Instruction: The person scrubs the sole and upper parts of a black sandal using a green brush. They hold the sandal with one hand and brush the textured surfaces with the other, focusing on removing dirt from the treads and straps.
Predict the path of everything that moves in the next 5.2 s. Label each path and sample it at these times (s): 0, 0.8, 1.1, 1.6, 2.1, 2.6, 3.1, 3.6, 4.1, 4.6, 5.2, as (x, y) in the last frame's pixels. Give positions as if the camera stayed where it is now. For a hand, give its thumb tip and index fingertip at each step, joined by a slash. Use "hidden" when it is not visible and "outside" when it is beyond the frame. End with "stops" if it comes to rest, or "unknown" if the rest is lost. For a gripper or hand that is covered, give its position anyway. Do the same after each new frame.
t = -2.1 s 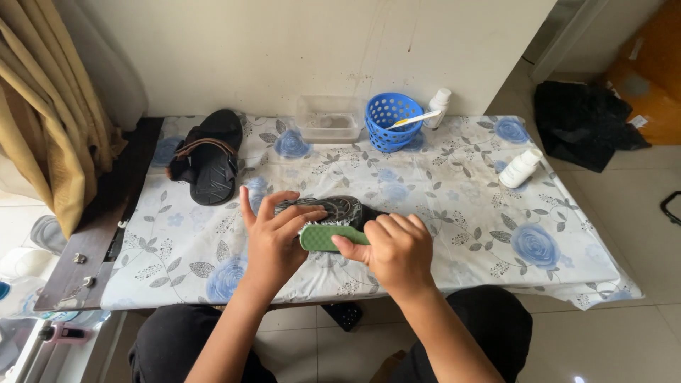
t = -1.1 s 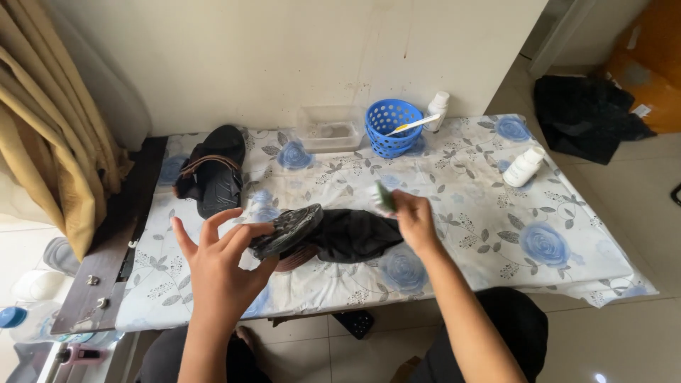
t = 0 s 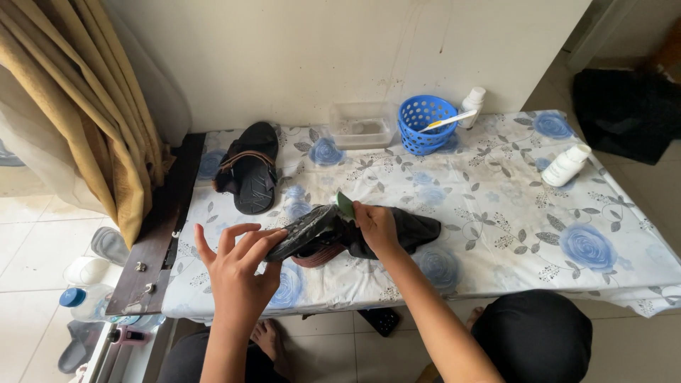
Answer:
black sandal with brown straps: (304, 235) (339, 233) (358, 232) (366, 229) (362, 232) (363, 227) (354, 227) (323, 229) (323, 230) (387, 221) (391, 218)
green scrub brush: (346, 206) (372, 240) (402, 232) (384, 248) (406, 227) (379, 251) (366, 254) (363, 204) (360, 204) (442, 200) (468, 213)
left hand: (266, 259)/(283, 235) (334, 244)/(342, 235) (347, 244)/(362, 232) (345, 244)/(362, 232) (341, 245)/(358, 235) (348, 250)/(362, 236) (336, 244)/(349, 234) (300, 238)/(311, 226) (309, 239)/(313, 232) (404, 230)/(407, 199) (343, 189)/(332, 160)
right hand: (357, 204)/(360, 229) (386, 235)/(401, 252) (415, 233)/(431, 249) (394, 246)/(412, 261) (416, 223)/(429, 245) (387, 252)/(406, 259) (371, 259)/(403, 264) (371, 202)/(370, 234) (370, 210)/(358, 236) (453, 204)/(438, 227) (482, 219)/(469, 247)

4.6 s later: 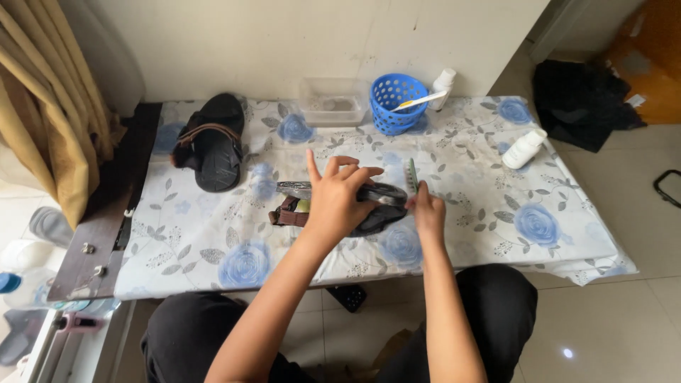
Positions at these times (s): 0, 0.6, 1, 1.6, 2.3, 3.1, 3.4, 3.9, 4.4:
black sandal with brown straps: (356, 198) (360, 196) (355, 191) (360, 231) (369, 233) (354, 216) (347, 180) (364, 157) (371, 159)
green scrub brush: (411, 179) (435, 192) (438, 190) (386, 203) (384, 206) (359, 202) (372, 196) (467, 160) (470, 159)
left hand: (373, 207)/(377, 175) (313, 165)/(300, 134) (310, 187)/(301, 176) (367, 219)/(356, 198) (374, 217)/(365, 196) (358, 202)/(354, 190) (350, 195)/(349, 171) (427, 183)/(424, 152) (396, 201)/(397, 179)
right hand: (421, 182)/(406, 206) (448, 197)/(434, 224) (450, 197)/(435, 222) (405, 193)/(413, 216) (392, 199)/(432, 208) (373, 192)/(394, 205) (388, 190)/(409, 209) (486, 163)/(475, 189) (487, 164)/(475, 187)

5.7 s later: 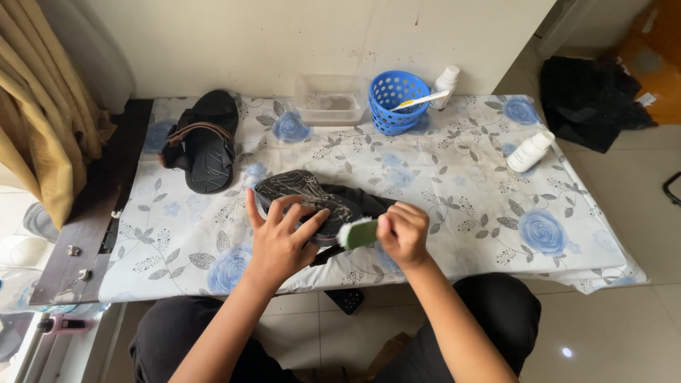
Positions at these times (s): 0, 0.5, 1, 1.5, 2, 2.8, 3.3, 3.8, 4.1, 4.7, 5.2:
black sandal with brown straps: (306, 204) (299, 205) (300, 199) (296, 201) (295, 202) (305, 214) (325, 214) (323, 211) (297, 217) (265, 211) (266, 203)
green scrub brush: (360, 233) (360, 236) (332, 249) (359, 229) (338, 248) (351, 226) (353, 228) (356, 212) (366, 184) (342, 111) (340, 104)
left hand: (309, 229)/(325, 215) (309, 226)/(317, 221) (297, 228)/(318, 217) (303, 229)/(318, 220) (292, 233)/(312, 219) (310, 232)/(316, 224) (318, 240)/(316, 222) (314, 223)/(314, 213) (265, 223)/(269, 213) (233, 252)/(209, 200) (258, 254)/(232, 190)
right hand: (382, 217)/(387, 234) (382, 219)/(390, 232) (351, 233)/(363, 243) (375, 219)/(388, 228) (355, 236)/(368, 241) (364, 215)/(365, 236) (372, 204)/(367, 233) (370, 195)/(380, 227) (380, 178)/(380, 210) (354, 108)/(359, 113) (350, 108)/(354, 118)

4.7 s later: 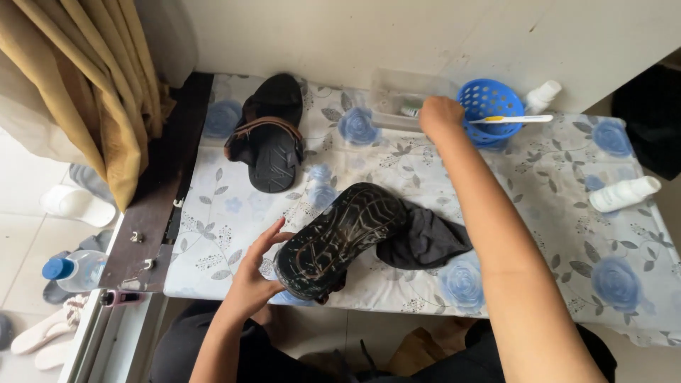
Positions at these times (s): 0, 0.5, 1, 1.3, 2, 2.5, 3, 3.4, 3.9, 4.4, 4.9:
black sandal with brown straps: (340, 239) (347, 235) (332, 215) (348, 215) (375, 220) (375, 213) (369, 212) stops
green scrub brush: (411, 111) (414, 106) (427, 97) (429, 122) (384, 211) (359, 231) (344, 239) (353, 224) (365, 212) (331, 215) (325, 239)
left hand: (303, 280)/(282, 218) (336, 292)/(310, 214) (298, 247)/(270, 210) (341, 274)/(275, 209) (381, 275)/(336, 235) (376, 270)/(330, 227) (370, 272)/(326, 226) (368, 273)/(328, 229) (365, 266)/(322, 223) (359, 268)/(319, 226) (359, 267)/(322, 227)
right hand: (426, 111)/(430, 115) (426, 113)/(426, 124) (439, 119)/(440, 106) (442, 149)/(432, 147) (399, 237)/(391, 216) (374, 266)/(366, 234) (362, 276)/(349, 242) (367, 263)/(355, 228) (375, 243)/(367, 216) (344, 247)/(332, 222) (342, 270)/(324, 247)

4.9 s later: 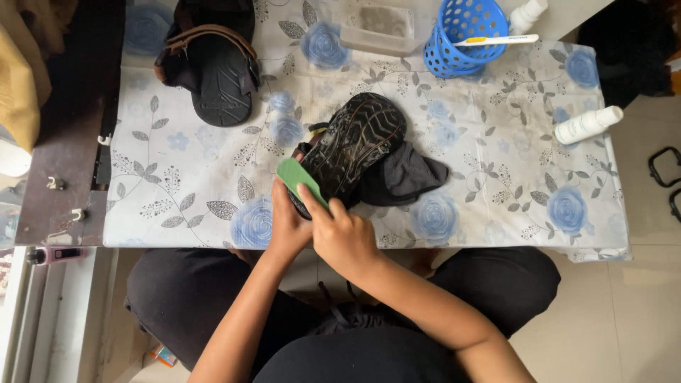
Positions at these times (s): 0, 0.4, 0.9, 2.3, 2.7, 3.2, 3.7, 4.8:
green scrub brush: (300, 182) (292, 174) (348, 157) (337, 173) (340, 172) (337, 151) (343, 145) (323, 159)
right hand: (322, 214)/(300, 190) (317, 202)/(293, 181) (364, 188)/(352, 163) (348, 215)/(340, 176) (350, 214)/(344, 176) (349, 180)/(336, 153) (363, 170)/(348, 145) (339, 182)/(332, 166)

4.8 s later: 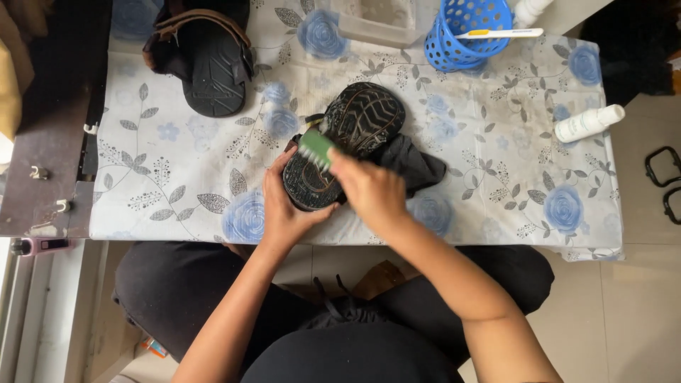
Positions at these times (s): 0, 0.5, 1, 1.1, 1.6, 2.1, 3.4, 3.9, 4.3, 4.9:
black sandal with brown straps: (344, 145) (337, 140) (336, 136) (332, 137) (339, 137) (343, 138) stops
green scrub brush: (317, 149) (333, 126) (350, 102) (353, 98) (350, 135) (312, 170) (311, 154) (320, 166) (334, 162) (327, 179)
right hand: (333, 174)/(327, 157) (408, 31)/(410, 30) unknown

